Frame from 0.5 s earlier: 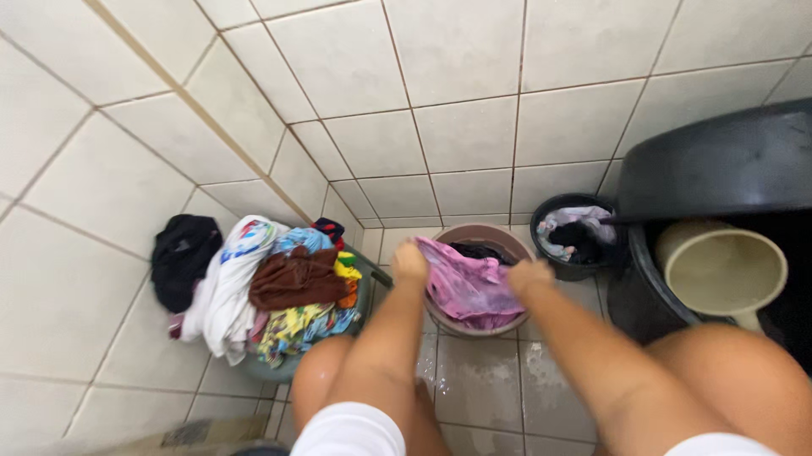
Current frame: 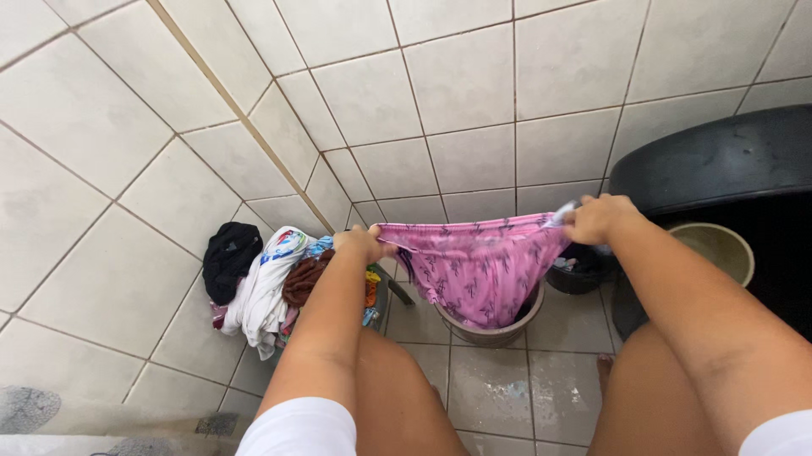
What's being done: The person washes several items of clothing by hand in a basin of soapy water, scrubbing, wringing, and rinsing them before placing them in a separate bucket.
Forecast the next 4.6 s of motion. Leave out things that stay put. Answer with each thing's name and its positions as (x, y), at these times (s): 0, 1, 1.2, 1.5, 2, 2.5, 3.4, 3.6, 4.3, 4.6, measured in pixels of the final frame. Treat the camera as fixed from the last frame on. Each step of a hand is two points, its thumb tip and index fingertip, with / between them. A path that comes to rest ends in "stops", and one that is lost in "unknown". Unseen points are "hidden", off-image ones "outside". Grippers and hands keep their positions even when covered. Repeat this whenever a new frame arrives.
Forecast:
pink patterned garment: (480, 269) (481, 254) (471, 220) (499, 211) (479, 255) (489, 237) (458, 257) (488, 205) stops
left hand: (385, 246)/(377, 230) (477, 229)/(448, 190) (492, 253)/(477, 223) (474, 229)/(461, 203) (483, 259)/(509, 224) (463, 210)/(479, 182) (488, 219)/(497, 230) (461, 189)/(481, 193) (442, 170)/(450, 161) (456, 179)/(446, 156)
right hand: (571, 235)/(567, 223) (470, 190)/(492, 177) (477, 165)/(482, 160) (564, 183)/(556, 177) (513, 229)/(466, 247) (526, 218)/(480, 216) (455, 256)/(449, 243) (497, 201)/(498, 179) (527, 186)/(500, 192) (518, 188)/(503, 191)

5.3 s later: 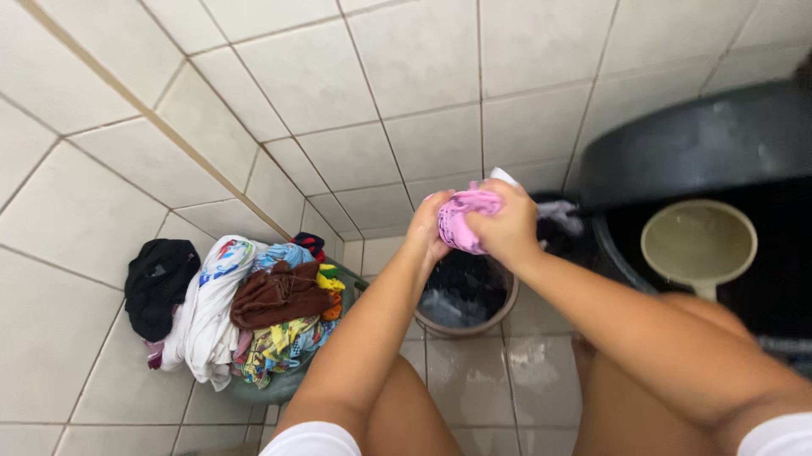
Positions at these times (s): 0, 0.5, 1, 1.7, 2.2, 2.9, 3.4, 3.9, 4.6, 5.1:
pink patterned garment: (463, 218) (450, 298) (491, 306) (372, 222) outside outside outside outside hidden hidden
wet black garment: (466, 282) (466, 282) (466, 282) (466, 282) (466, 282) (466, 282) (466, 282) (466, 282) (468, 284) (472, 262)
left hand: (450, 190)/(456, 192) (497, 243)/(499, 246) (511, 294)/(502, 290) (293, 213)/(332, 193) outside outside (241, 449)/(182, 450) (422, 249)/(407, 231) (469, 265)/(462, 264) (454, 262)/(435, 253)
right hand: (471, 213)/(474, 195) (455, 308)/(451, 297) (467, 362)/(459, 357) (387, 166)/(379, 188) outside outside/(293, 455) (255, 431)/(254, 397) (478, 227)/(484, 239) (480, 276)/(486, 261) (494, 210)/(499, 193)

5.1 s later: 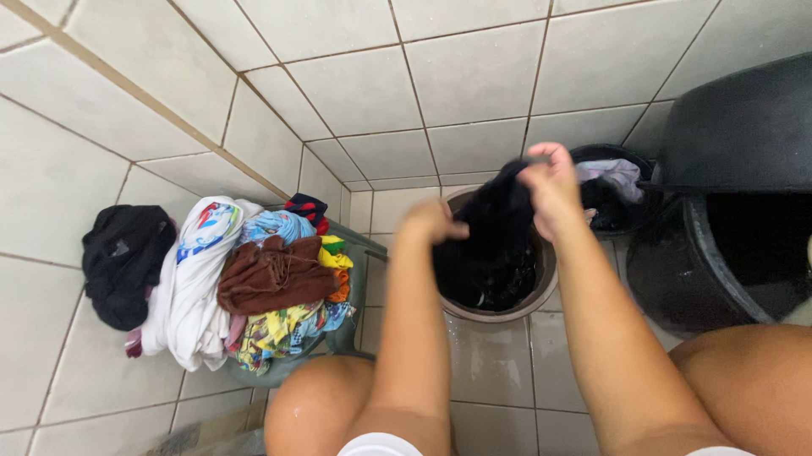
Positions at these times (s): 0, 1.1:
left hand: (466, 234)/(444, 220) (461, 262)/(456, 243)
right hand: (522, 176)/(530, 155) (518, 162)/(505, 141)

